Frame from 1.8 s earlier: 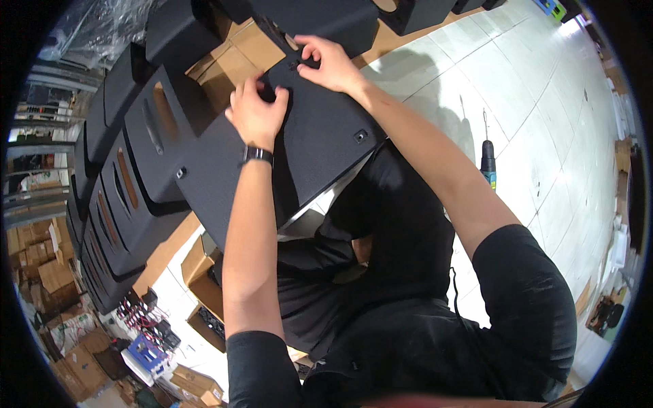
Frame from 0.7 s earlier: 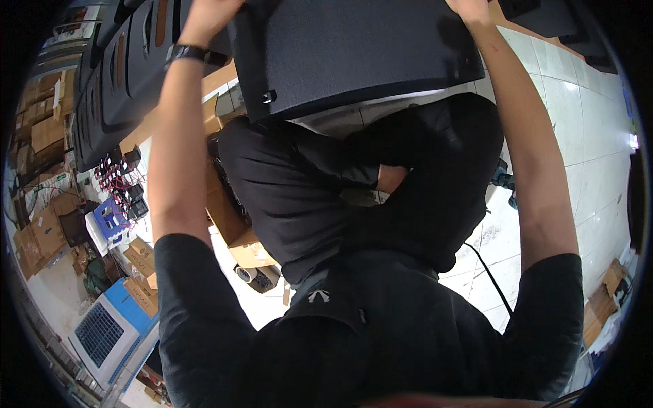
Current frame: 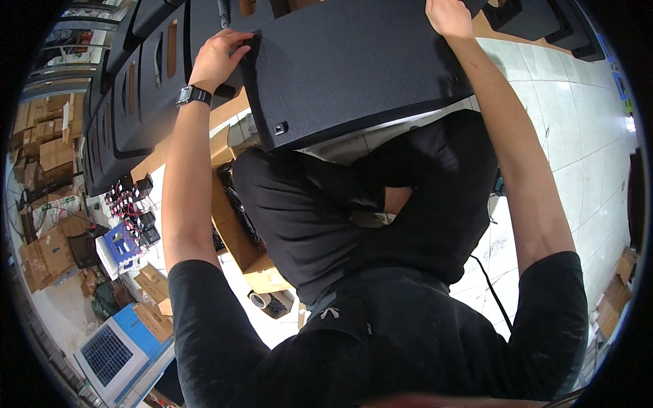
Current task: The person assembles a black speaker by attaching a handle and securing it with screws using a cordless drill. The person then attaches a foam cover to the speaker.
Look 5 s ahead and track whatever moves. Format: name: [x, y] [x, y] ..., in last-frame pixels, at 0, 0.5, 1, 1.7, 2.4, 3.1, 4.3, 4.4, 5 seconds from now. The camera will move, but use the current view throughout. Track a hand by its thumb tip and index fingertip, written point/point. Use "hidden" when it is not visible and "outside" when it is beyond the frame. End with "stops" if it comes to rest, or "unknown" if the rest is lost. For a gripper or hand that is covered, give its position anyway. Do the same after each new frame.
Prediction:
left hand: [245, 48]/[248, 35] [254, 45]/[241, 37] [254, 44]/[245, 34] [270, 60]/[244, 46] [275, 55]/[246, 41] [279, 48]/[247, 37] stops
right hand: outside outside outside [276, 48]/[252, 37] [278, 46]/[252, 35] [278, 40]/[255, 35] [262, 42]/[263, 29] [262, 42]/[261, 29] [273, 38]/[255, 34]

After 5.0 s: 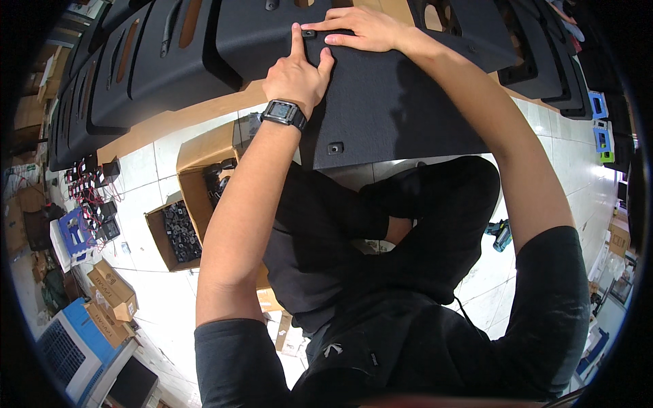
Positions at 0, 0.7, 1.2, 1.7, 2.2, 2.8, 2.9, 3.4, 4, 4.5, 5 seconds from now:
left hand: [329, 52]/[291, 30] [318, 53]/[278, 29] [439, 41]/[430, 22] [450, 47]/[443, 34] [449, 46]/[441, 34] [439, 49]/[448, 34] [439, 49]/[450, 34] [442, 47]/[455, 36] [443, 47]/[454, 37] [450, 46]/[455, 35] [447, 45]/[448, 35]
right hand: [325, 41]/[305, 28] [406, 13]/outside [440, 59]/[458, 38] [438, 61]/[453, 37] [435, 58]/[452, 36] unknown

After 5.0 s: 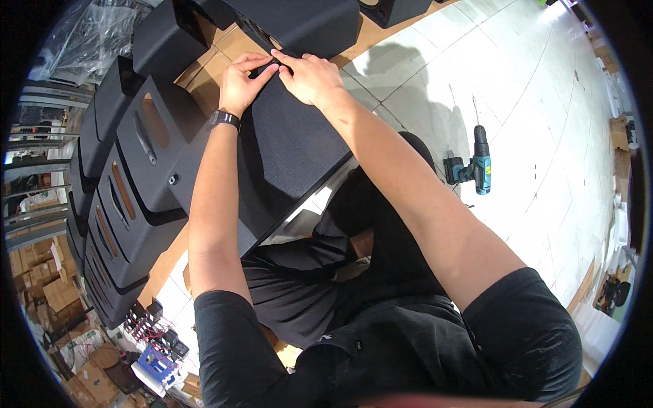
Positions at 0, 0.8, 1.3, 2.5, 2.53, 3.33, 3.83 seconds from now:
left hand: [274, 69]/[270, 58] [260, 77]/[269, 58] [258, 76]/[270, 57] [228, 147]/[217, 132] [231, 128]/[220, 116] [265, 61]/[254, 57] [240, 172]/[208, 143]
right hand: [281, 69]/[275, 52] [281, 69]/[274, 54] [282, 70]/[276, 53] [472, 121]/[480, 104] [489, 135]/[499, 122] [464, 228]/[472, 218] [452, 168]/[463, 161]

